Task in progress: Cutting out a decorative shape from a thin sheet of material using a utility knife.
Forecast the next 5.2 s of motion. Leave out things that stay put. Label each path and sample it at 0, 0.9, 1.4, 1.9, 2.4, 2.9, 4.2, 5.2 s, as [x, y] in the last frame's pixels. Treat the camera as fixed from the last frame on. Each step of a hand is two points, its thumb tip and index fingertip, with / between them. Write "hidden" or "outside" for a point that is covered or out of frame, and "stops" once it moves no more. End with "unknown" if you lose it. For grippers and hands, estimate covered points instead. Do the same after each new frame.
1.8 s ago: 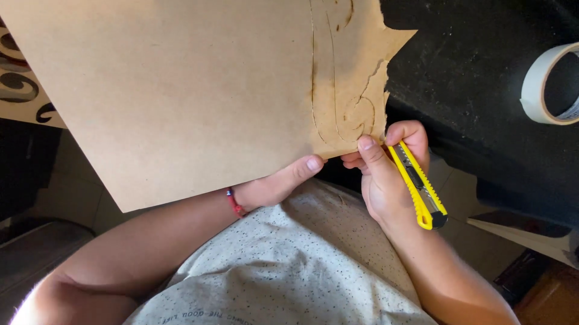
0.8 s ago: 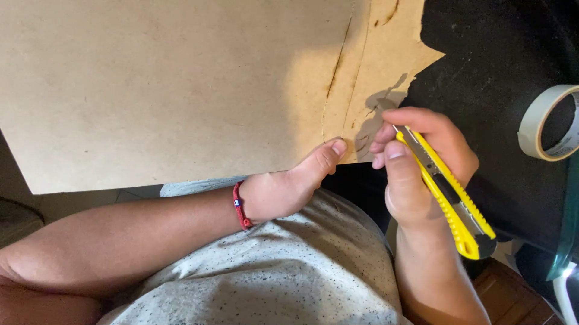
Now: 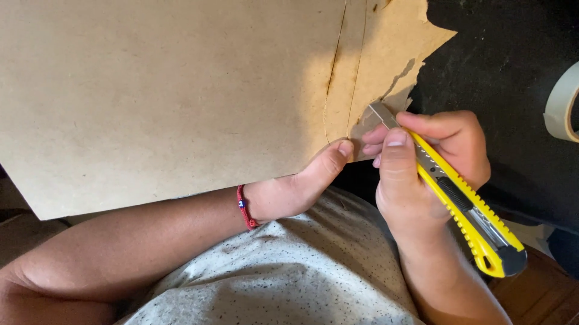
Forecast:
yellow utility knife: [452, 194] [435, 201] [433, 202] [435, 202] [430, 205] [438, 201] [432, 209] [426, 213]
left hand: [349, 152]/[383, 143] [352, 158]/[386, 145] [351, 156]/[387, 146] [350, 159]/[385, 142] [351, 157]/[380, 141] [350, 158]/[382, 146] [350, 154]/[380, 152] [350, 152]/[374, 165]
right hand: [398, 126]/[409, 125] [393, 132]/[401, 133] [390, 134]/[398, 135] [390, 134]/[397, 134] [388, 138]/[396, 139] [393, 142]/[402, 137] [386, 145]/[393, 141] [382, 151]/[384, 146]

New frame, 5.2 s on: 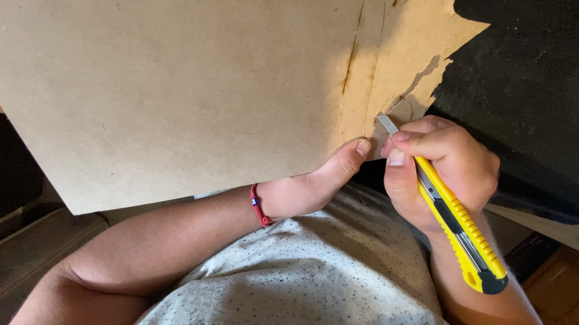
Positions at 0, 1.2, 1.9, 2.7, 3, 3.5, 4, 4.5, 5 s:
thin tan fiberboard sheet: [217, 86] [215, 84] [217, 81] [181, 75] [191, 79] [215, 83] [207, 86] [210, 87] [220, 91]
yellow utility knife: [447, 210] [464, 203] [487, 171] [472, 6] [474, 118] [457, 126] [461, 127] [458, 128] [454, 131]
left hand: [365, 147]/[391, 160] [360, 152]/[382, 143] [350, 145]/[373, 119] [299, 149]/[292, 172] [292, 152]/[284, 175] [299, 150]/[304, 172] [308, 150]/[316, 166] [313, 146]/[312, 169] [333, 149]/[342, 112]
right hand: [399, 145]/[402, 140] [400, 149]/[404, 150] [390, 141]/[391, 136] [470, 55]/[459, 32] [431, 106]/[425, 83] [354, 131]/[352, 35] [362, 129]/[342, 43] [362, 119]/[353, 35] [356, 122]/[364, 52]

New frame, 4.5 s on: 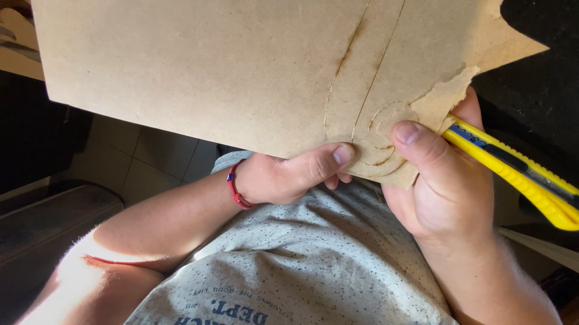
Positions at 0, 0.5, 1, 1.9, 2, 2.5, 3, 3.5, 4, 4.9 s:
thin tan fiberboard sheet: [271, 65] [278, 70] [277, 72] [271, 60] [271, 60] [223, 63] [229, 75] [253, 85] [262, 84] [256, 88]
yellow utility knife: [511, 169] [508, 175] [509, 171] [514, 173] [514, 174] [562, 184] [504, 202] [506, 184] [507, 208] [456, 204]
left hand: [346, 152]/[340, 180] [364, 158]/[386, 128] [363, 160]/[388, 132] [362, 148]/[351, 178] [361, 146]/[351, 178] [353, 136]/[378, 176] [330, 144]/[361, 186] [327, 171]/[352, 214] [326, 175]/[353, 215] [320, 170]/[348, 205]
right hand: [401, 128]/[418, 51] [395, 135]/[426, 72] [396, 134]/[421, 75] [413, 135]/[423, 107] [413, 133]/[423, 104] [494, 156]/[511, 124] [410, 159]/[420, 144] [448, 173]/[452, 162] [420, 147]/[398, 139] [403, 199]/[408, 161]

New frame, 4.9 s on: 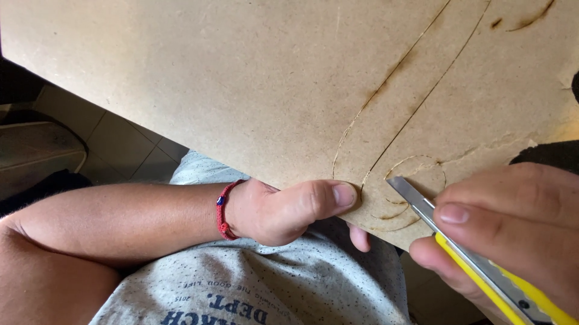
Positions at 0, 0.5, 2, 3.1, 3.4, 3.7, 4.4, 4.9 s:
thin tan fiberboard sheet: [299, 83] [293, 81] [291, 82] [289, 84] [288, 81] [287, 81] [287, 75] [301, 48]
yellow utility knife: [493, 275] [492, 271] [501, 266] [499, 270] [500, 272] [503, 273] [522, 267] outside
left hand: [351, 198]/[365, 240] [351, 194]/[362, 241] [350, 189]/[359, 240] [346, 192]/[354, 243] [348, 190]/[354, 240] [346, 190]/[353, 240] [350, 188]/[356, 236] [351, 189]/[356, 224]
right hand: [426, 248]/[451, 214] [418, 243]/[440, 212] [424, 239]/[439, 210] [427, 240]/[434, 216] [426, 236]/[430, 215] [428, 238]/[428, 216] [439, 240]/[436, 215] outside/[550, 174]

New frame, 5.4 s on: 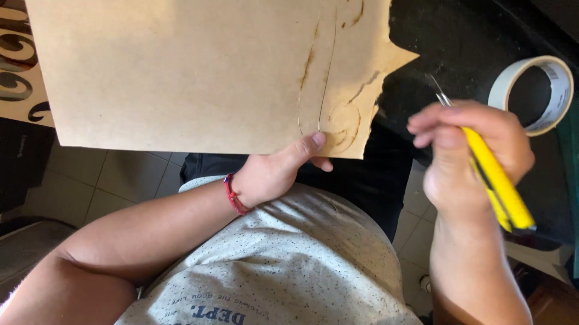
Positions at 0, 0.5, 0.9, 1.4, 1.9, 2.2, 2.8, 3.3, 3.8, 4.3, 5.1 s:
thin tan fiberboard sheet: [213, 68] [217, 60] [232, 57] [231, 57] [224, 55] [225, 53] [229, 63] [224, 73] [220, 79] [223, 82] [218, 81]
yellow utility knife: [489, 170] [435, 128] [423, 125] [422, 125] [406, 123] [406, 122] [440, 132] [443, 149] [416, 182] stops
left hand: [319, 136]/[328, 170] [320, 135]/[327, 109] [324, 135]/[328, 115] [338, 141]/[357, 139] [336, 139]/[355, 140] [341, 140]/[357, 132] [340, 139]/[348, 137] [339, 139]/[344, 165] [340, 136]/[348, 157] [342, 139]/[371, 146] [336, 134]/[357, 150]
right hand: [441, 131]/[444, 118] [369, 97]/[420, 74] [376, 88]/[425, 78] [379, 89]/[422, 77] [372, 84]/[407, 78] [372, 82]/[408, 76] [414, 78]/[420, 71] [382, 124]/[372, 109] [365, 140]/[376, 127] [368, 142]/[379, 127] [364, 137]/[372, 127]

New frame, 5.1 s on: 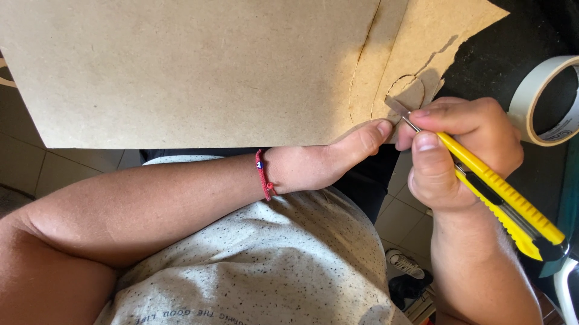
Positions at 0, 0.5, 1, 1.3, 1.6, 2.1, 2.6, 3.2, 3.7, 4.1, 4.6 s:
thin tan fiberboard sheet: [231, 60] [227, 60] [227, 62] [229, 62] [227, 61] [227, 62] [224, 67] [222, 54] [222, 23] [224, 29] [234, 30]
yellow utility knife: [486, 188] [486, 184] [492, 183] [494, 181] [494, 180] [493, 180] [491, 176] [505, 156] [415, 131] [428, 124] [443, 119]
left hand: [387, 129]/[406, 145] [383, 133]/[412, 133] [384, 132]/[385, 147] [383, 132]/[365, 151] [378, 132]/[378, 135] [372, 135]/[355, 158] [367, 139]/[351, 162] [367, 135]/[378, 120] [363, 103]/[367, 120] [361, 116]/[367, 116] [361, 100]/[345, 142]
right hand: [423, 133]/[423, 115] [422, 134]/[420, 118] [421, 135]/[416, 124] [418, 132]/[413, 125] [414, 142]/[409, 131] [407, 149]/[403, 142] [407, 152]/[402, 142] [419, 144]/[416, 131] [384, 77]/[386, 82] [382, 87]/[388, 72] [386, 83]/[392, 74]

